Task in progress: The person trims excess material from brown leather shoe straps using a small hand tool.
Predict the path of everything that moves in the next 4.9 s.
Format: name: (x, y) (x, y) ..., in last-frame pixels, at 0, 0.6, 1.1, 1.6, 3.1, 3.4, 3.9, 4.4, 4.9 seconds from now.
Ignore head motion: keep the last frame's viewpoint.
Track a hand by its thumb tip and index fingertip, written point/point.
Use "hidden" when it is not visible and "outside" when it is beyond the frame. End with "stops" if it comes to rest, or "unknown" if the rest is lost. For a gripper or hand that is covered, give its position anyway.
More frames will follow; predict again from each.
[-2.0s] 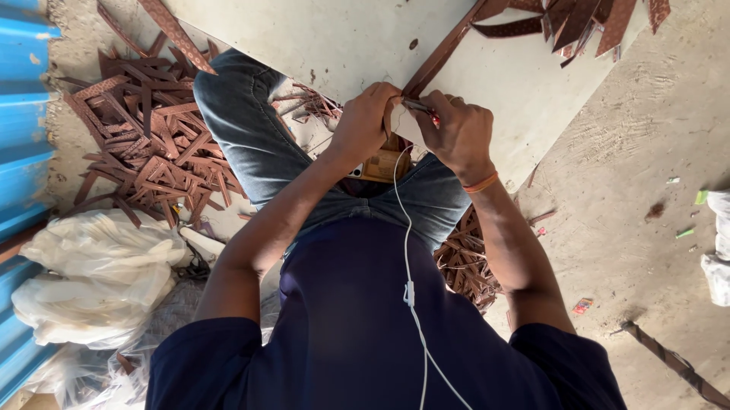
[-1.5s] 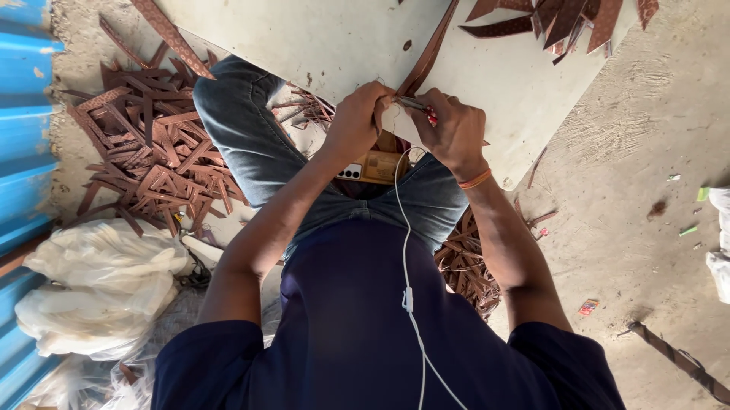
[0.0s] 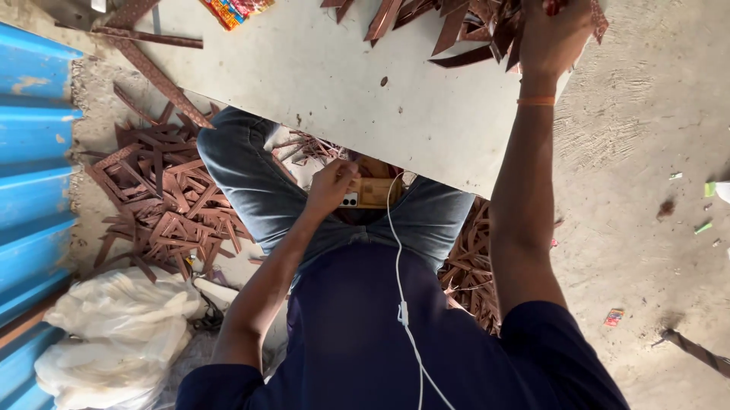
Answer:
small red-handled thread snips: (551, 7) (404, 170) (423, 149) (414, 121) (403, 136) (398, 133) stops
brown V-shaped leather strap: hidden (367, 119) (381, 109) stops
left hand: (351, 169)/(355, 166) (363, 123)/(379, 125) (381, 116)/(379, 111) (379, 130)/(379, 121) (379, 116)/(379, 118) stops
right hand: outside (413, 164)/(406, 156) (404, 145)/(413, 127) (418, 120)/(414, 97) (400, 132)/(401, 122) stops

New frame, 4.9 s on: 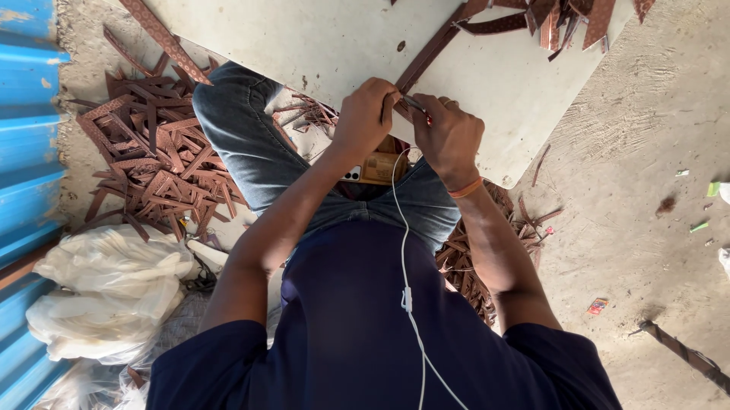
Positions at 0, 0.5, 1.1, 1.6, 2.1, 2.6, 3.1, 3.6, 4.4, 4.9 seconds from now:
left hand: (394, 94)/(395, 94) (386, 96)/(390, 93) (393, 112)/(394, 105) (386, 100)/(389, 95) (384, 93)/(388, 94) (379, 102)/(379, 95) (373, 102)/(374, 97) (371, 93)/(374, 92) (377, 110)/(378, 103) (369, 99)/(373, 98)
right hand: (415, 109)/(418, 98) (413, 110)/(420, 100) (409, 105)/(413, 97) (414, 111)/(417, 102) (413, 112)/(417, 99) (406, 108)/(414, 98) (406, 105)/(411, 100) (399, 112)/(410, 106) (405, 108)/(412, 101) (397, 114)/(409, 102)

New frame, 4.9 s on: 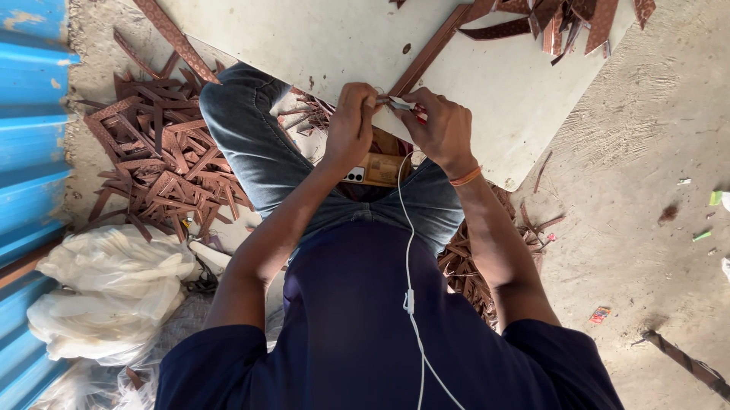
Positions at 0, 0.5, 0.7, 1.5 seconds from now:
right hand: (396, 112)/(409, 100) (394, 108)/(406, 101) (388, 114)/(398, 112) (388, 123)/(403, 112)

